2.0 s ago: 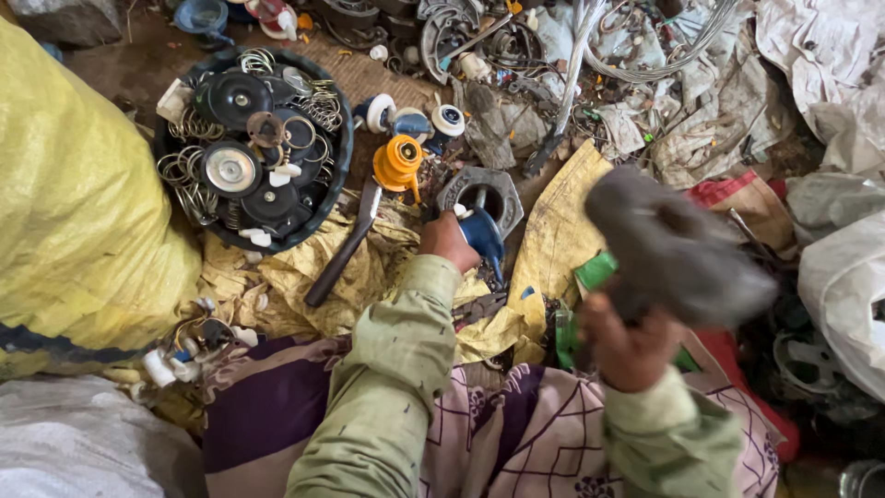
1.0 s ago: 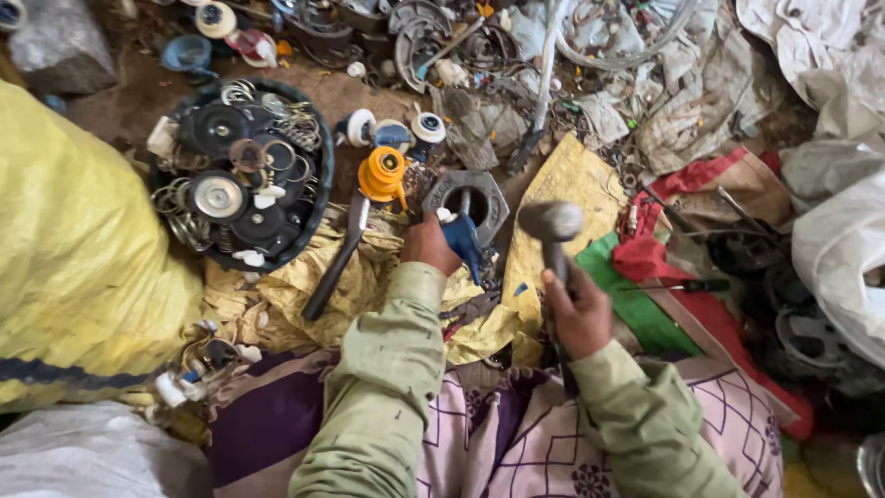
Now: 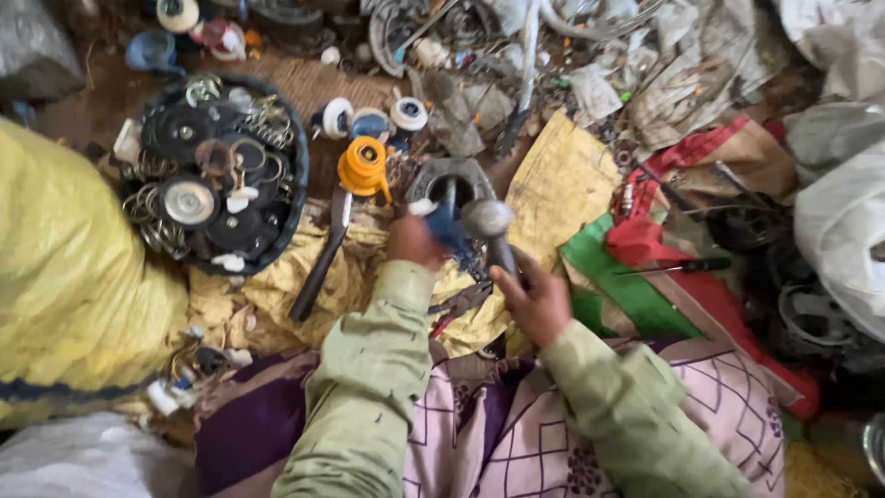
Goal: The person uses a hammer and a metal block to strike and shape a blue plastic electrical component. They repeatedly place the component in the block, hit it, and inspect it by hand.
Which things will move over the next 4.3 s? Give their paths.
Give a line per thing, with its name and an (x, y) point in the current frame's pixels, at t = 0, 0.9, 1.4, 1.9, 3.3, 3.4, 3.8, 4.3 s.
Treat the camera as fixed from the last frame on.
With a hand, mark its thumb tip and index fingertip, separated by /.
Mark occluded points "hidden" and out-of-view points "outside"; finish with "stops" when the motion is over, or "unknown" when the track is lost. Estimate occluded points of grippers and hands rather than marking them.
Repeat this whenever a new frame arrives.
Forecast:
metal lump hammer: (492, 235) (578, 223) (514, 222) (580, 222) (538, 228) (529, 229) (528, 222) (518, 229)
round blue component with white knob: (444, 227) (454, 231) (443, 233) (451, 203) (478, 229) (476, 228) (469, 213) (470, 231)
left hand: (439, 235)/(419, 214) (438, 242)/(427, 213) (431, 234)/(420, 203) (462, 231)/(431, 204) (487, 247)/(453, 209) (480, 251)/(449, 212) (465, 236)/(444, 198) (483, 259)/(449, 219)
right hand: (505, 272)/(514, 260) (560, 271)/(558, 264) (517, 263)/(519, 245) (572, 267)/(566, 255) (535, 270)/(534, 251) (527, 270)/(528, 249) (526, 260)/(526, 244) (522, 267)/(516, 248)

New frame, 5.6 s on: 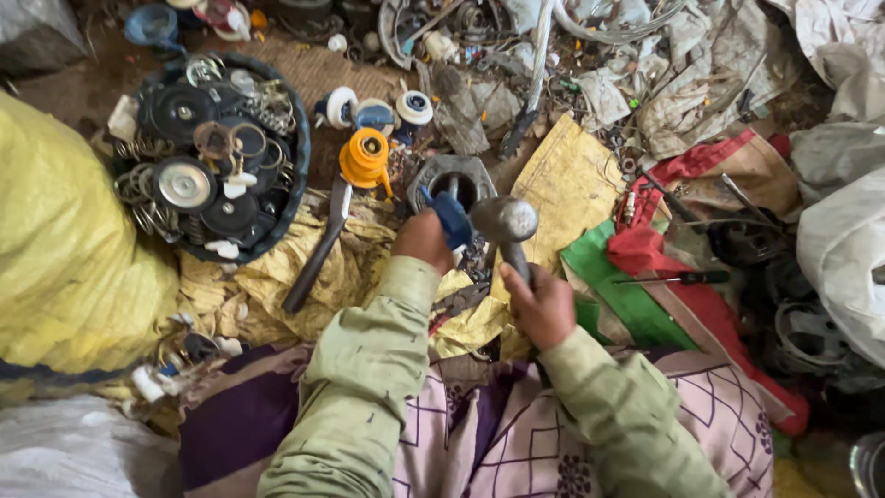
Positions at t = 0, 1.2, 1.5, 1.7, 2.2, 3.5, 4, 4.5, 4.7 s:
metal lump hammer: (507, 235) (525, 225) (610, 267) (509, 223) (488, 235) (511, 221) (507, 242) (626, 246) (615, 237)
round blue component with white knob: (451, 221) (456, 225) (459, 225) (449, 225) (451, 224) (452, 226) (453, 224) (471, 233) (469, 223)
right hand: (510, 268)/(515, 283) (523, 261)/(529, 276) (547, 285)/(549, 281) (506, 260)/(519, 275) (498, 269)/(511, 263) (508, 258)/(523, 280) (510, 274)/(517, 282) (597, 276)/(591, 249) (596, 272)/(590, 244)

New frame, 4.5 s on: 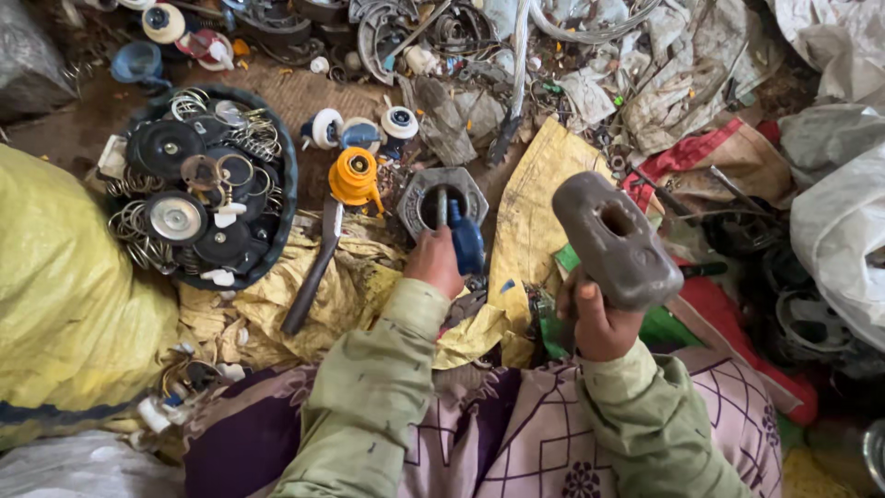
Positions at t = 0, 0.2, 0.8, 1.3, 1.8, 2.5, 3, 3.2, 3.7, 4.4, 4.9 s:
metal lump hammer: (614, 249) (603, 241) (536, 248) (498, 247) (491, 246) (490, 244) (493, 242) (509, 236) (545, 222) (536, 232) (536, 232)
round blue component with white knob: (465, 242) (461, 232) (452, 234) (452, 236) (447, 234) (445, 234) (455, 243) (458, 241) (459, 221) (499, 238) (515, 246)
left hand: (456, 261)/(446, 233) (456, 264)/(440, 224) (447, 260)/(432, 238) (446, 260)/(441, 246) (451, 258)/(441, 246) (450, 254)/(447, 246) (453, 248)/(445, 248) (443, 245)/(443, 240) (469, 229)/(461, 209) (513, 263)/(503, 230) (532, 284)/(529, 243)
right hand: (587, 281)/(580, 253) (585, 277)/(579, 248) (532, 279)/(531, 299) (505, 278)/(507, 299) (511, 280)/(527, 284) (503, 271)/(520, 287) (504, 269)/(511, 283) (508, 266)/(514, 291) (540, 255)/(555, 273) (498, 300)/(527, 233) (523, 275)/(533, 243)

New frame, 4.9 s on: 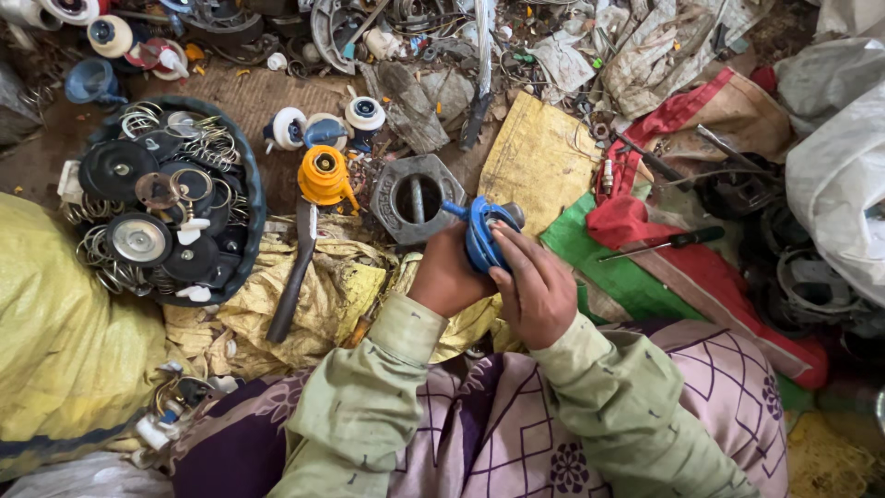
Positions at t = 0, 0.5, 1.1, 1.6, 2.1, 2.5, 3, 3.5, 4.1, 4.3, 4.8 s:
round blue component with white knob: (485, 235) (479, 236) (468, 235) (463, 231) (450, 226) (462, 238) (469, 242) (486, 249) (486, 253) (504, 250) (473, 445)
left hand: (509, 272)/(503, 229) (502, 258)/(493, 224) (482, 277)/(473, 222) (477, 240)/(458, 216) (478, 238)/(455, 206) (486, 244)/(462, 207) (487, 243)/(468, 205) (475, 246)/(481, 215) (480, 247)/(482, 224) (494, 271)/(497, 211) (442, 430)/(474, 407)
right hand: (493, 266)/(499, 231) (481, 271)/(495, 232) (479, 279)/(491, 244) (479, 268)/(494, 244) (543, 224)/(528, 212) (506, 232)/(500, 249) (502, 240)/(512, 251) (482, 251)/(506, 248) (492, 250)/(508, 253) (513, 257)/(535, 260) (509, 491)/(525, 443)

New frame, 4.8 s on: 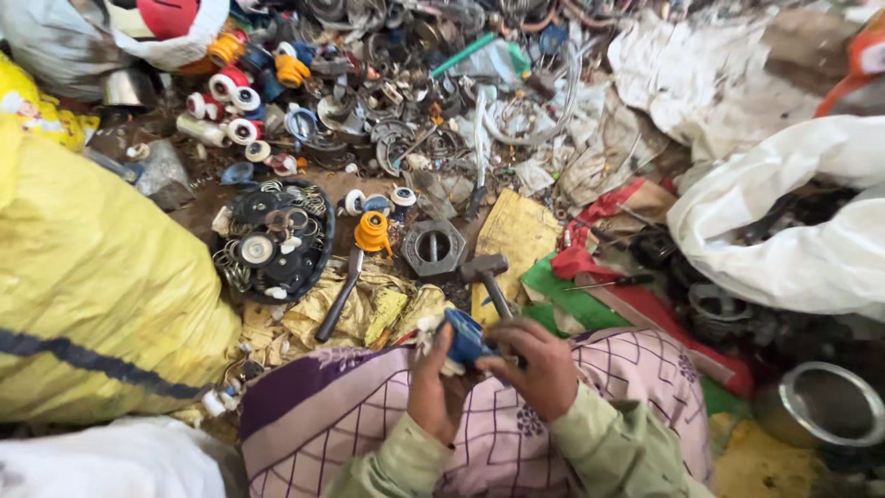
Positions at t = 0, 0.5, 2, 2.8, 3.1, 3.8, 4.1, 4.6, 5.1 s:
round blue component with white knob: (459, 339) (481, 466) (438, 414) (491, 437) (481, 442) (484, 445) (484, 445) (484, 445) (483, 452)
left hand: (440, 329)/(461, 324) outside/(510, 461) (435, 433)/(439, 381) (498, 472)/(480, 411) (497, 479)/(472, 415) (496, 482)/(483, 419) (500, 479)/(480, 414) (489, 468)/(471, 410) (489, 481)/(467, 417)
right hand: (480, 365)/(491, 334) (512, 484)/(508, 457) outside (497, 487)/(489, 444) (490, 491)/(479, 445) (492, 488)/(493, 460) (482, 497)/(483, 450) (493, 488)/(503, 466) (543, 433)/(541, 410)

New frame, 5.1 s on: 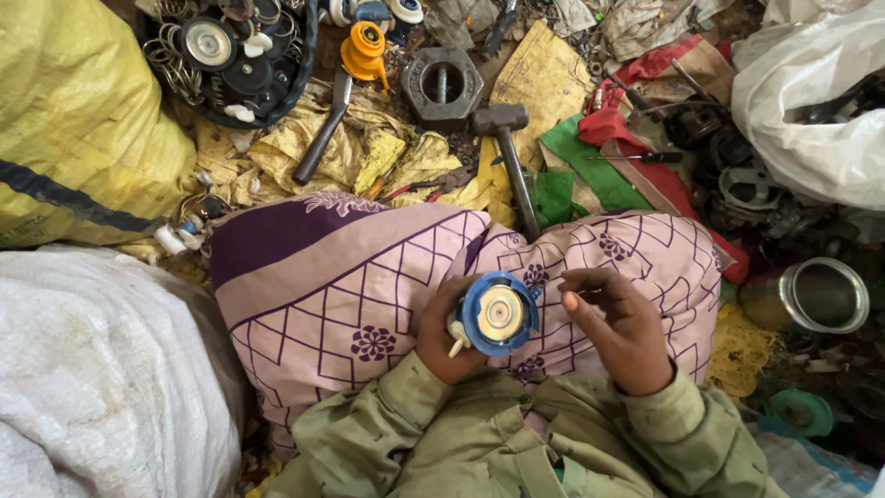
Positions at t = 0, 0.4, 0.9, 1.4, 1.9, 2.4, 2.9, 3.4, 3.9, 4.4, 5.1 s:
round blue component with white knob: (498, 314) (503, 321) (492, 305) (498, 306) (498, 304) (498, 306) (494, 303) (497, 318) (508, 310) (510, 284) (401, 2)
left hand: (501, 341)/(483, 277) (515, 352)/(501, 286) (498, 345)/(496, 279) (506, 344)/(511, 300) (509, 340)/(510, 301) (512, 343)/(514, 299) (508, 334)/(513, 286) (467, 287)/(516, 304) (471, 290)/(514, 315) (523, 344)/(485, 266) (439, 38)/outside
right hand: (568, 300)/(568, 277) (553, 298)/(535, 281) (509, 355)/(517, 289) (522, 328)/(524, 291) (524, 321)/(524, 289) (529, 321)/(527, 290) (518, 327)/(521, 285) (519, 388)/(516, 291) (511, 344)/(519, 266) (516, 310)/(524, 245) (537, 124)/(548, 122)

